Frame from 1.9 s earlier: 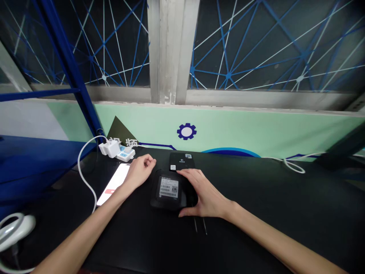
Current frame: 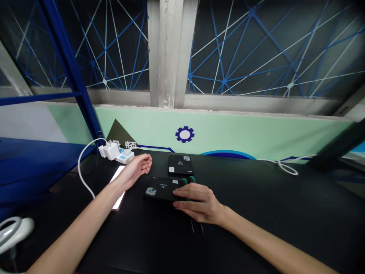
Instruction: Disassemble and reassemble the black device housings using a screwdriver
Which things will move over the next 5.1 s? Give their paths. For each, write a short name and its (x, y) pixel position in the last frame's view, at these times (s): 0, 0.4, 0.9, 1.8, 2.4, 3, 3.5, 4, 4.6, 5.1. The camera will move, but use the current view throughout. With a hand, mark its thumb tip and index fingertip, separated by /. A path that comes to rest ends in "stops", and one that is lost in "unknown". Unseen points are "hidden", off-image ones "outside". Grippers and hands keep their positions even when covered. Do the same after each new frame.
black set-top box: (164, 190) (162, 192) (162, 192) (158, 197) (151, 181) (151, 178) (152, 176) (152, 175) (155, 165) (156, 164)
left hand: (152, 155)/(151, 161) (155, 159)/(154, 165) (167, 185)/(164, 177) (161, 188)/(157, 180) (151, 170)/(141, 168) (150, 169)/(134, 176) (149, 171)/(142, 171) (148, 186)/(161, 173) (157, 177)/(164, 167) (161, 179)/(166, 165)
right hand: (181, 209)/(173, 205) (179, 201)/(176, 202) (184, 182)/(183, 181) (186, 182)/(183, 183) (186, 182)/(183, 183) (186, 182)/(182, 183) (186, 182)/(183, 183) (186, 181)/(182, 183) (181, 187)/(182, 183) (184, 195)/(182, 190)

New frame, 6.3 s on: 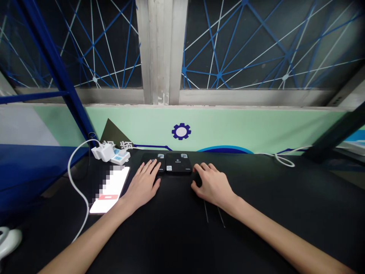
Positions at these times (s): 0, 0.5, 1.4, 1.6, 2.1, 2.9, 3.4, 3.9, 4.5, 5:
black set-top box: (179, 163) (179, 163) (179, 171) (180, 171) (179, 186) (178, 192) (173, 194) (173, 195) (173, 189) (173, 187)
left hand: (159, 178)/(161, 163) (159, 178)/(162, 164) (159, 176)/(162, 163) (158, 175)/(162, 163) (157, 175)/(162, 163) (170, 185)/(163, 179) (167, 190)/(160, 182) (165, 181)/(162, 177) (150, 171)/(158, 164) (151, 171)/(159, 165)
right hand: (196, 180)/(196, 174) (189, 179)/(186, 166) (188, 176)/(185, 170) (188, 177)/(183, 165) (191, 183)/(184, 180) (191, 175)/(186, 176) (188, 177)/(183, 176) (181, 205)/(175, 178) (182, 200)/(177, 167) (186, 188)/(181, 173)

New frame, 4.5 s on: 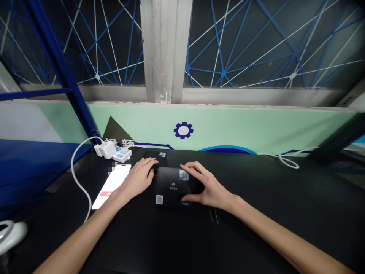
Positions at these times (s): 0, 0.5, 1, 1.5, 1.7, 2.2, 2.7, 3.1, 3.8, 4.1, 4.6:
black set-top box: (173, 187) (174, 185) (174, 190) (167, 194) stops
green and black screwdriver: (210, 192) (210, 192) (210, 192) (210, 192) (210, 192) (207, 190) (201, 189) (205, 179) (196, 168) (196, 169) (191, 164)
green and black screwdriver: (205, 192) (205, 192) (205, 192) (205, 192) (205, 192) (201, 193) (192, 195) stops
left hand: (152, 169)/(159, 162) (152, 169)/(160, 163) (157, 165)/(161, 165) (159, 168)/(159, 166) (160, 170)/(158, 170) (163, 177)/(157, 176) (163, 178)/(156, 177) (161, 175)/(157, 177) (162, 174)/(157, 177) (162, 173)/(159, 176) (161, 171)/(160, 175)
right hand: (183, 198)/(178, 165) (186, 187)/(182, 172) (192, 197)/(180, 197) (182, 212)/(181, 206) (193, 170)/(193, 170) (194, 174)/(200, 175) (191, 167)/(198, 176) (203, 163)/(204, 163) (203, 159)/(210, 155) (203, 160)/(211, 154) (190, 165)/(190, 157)

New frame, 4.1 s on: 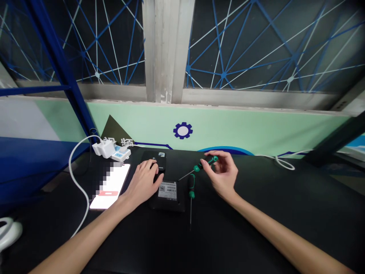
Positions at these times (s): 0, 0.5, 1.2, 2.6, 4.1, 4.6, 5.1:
green and black screwdriver: (197, 169) (192, 165) (187, 167) (184, 167) stops
right hand: (202, 160)/(210, 155) (189, 165)/(189, 158) (185, 168)/(179, 167) (179, 171)/(181, 176) (178, 173)/(181, 178) (179, 173)/(179, 177) (178, 172)/(176, 177)

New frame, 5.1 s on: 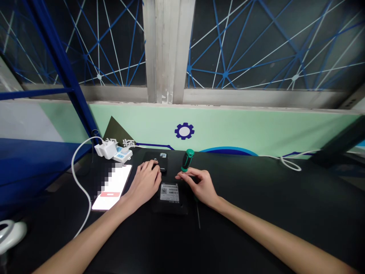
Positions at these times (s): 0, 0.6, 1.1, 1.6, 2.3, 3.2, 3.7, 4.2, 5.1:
left hand: (159, 172)/(160, 174) (159, 172)/(161, 175) (159, 172)/(161, 175) (159, 172)/(161, 175) (159, 172)/(162, 167) stops

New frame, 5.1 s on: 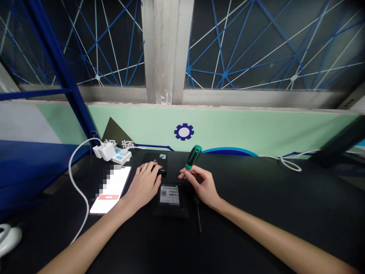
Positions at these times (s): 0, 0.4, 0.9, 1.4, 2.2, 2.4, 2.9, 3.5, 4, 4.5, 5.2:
black set-top box: (170, 199) (170, 199) (170, 199) (170, 199) (170, 199) (170, 199) (170, 199) (171, 207) (169, 207) stops
green and black screwdriver: (189, 166) (193, 165) (195, 174) (192, 178) (191, 179) (190, 180) (191, 179) (193, 178) (193, 178) (195, 177) (204, 177)
left hand: (159, 173)/(163, 169) (159, 173)/(162, 171) (159, 174)/(158, 179) (159, 174)/(161, 175) (161, 176)/(164, 177) (162, 176)/(165, 178) (161, 175)/(163, 178) (167, 185)/(154, 188) (159, 186)/(149, 191) (159, 184)/(161, 182) (164, 183)/(160, 183)
right hand: (184, 171)/(180, 174) (187, 169)/(184, 173) (186, 171)/(181, 175) (183, 174)/(183, 177) (183, 176)/(181, 181) (182, 176)/(180, 181) (183, 175)/(182, 181) (184, 172)/(184, 179) (184, 172)/(184, 180) (186, 170)/(187, 180) (198, 163)/(198, 181)

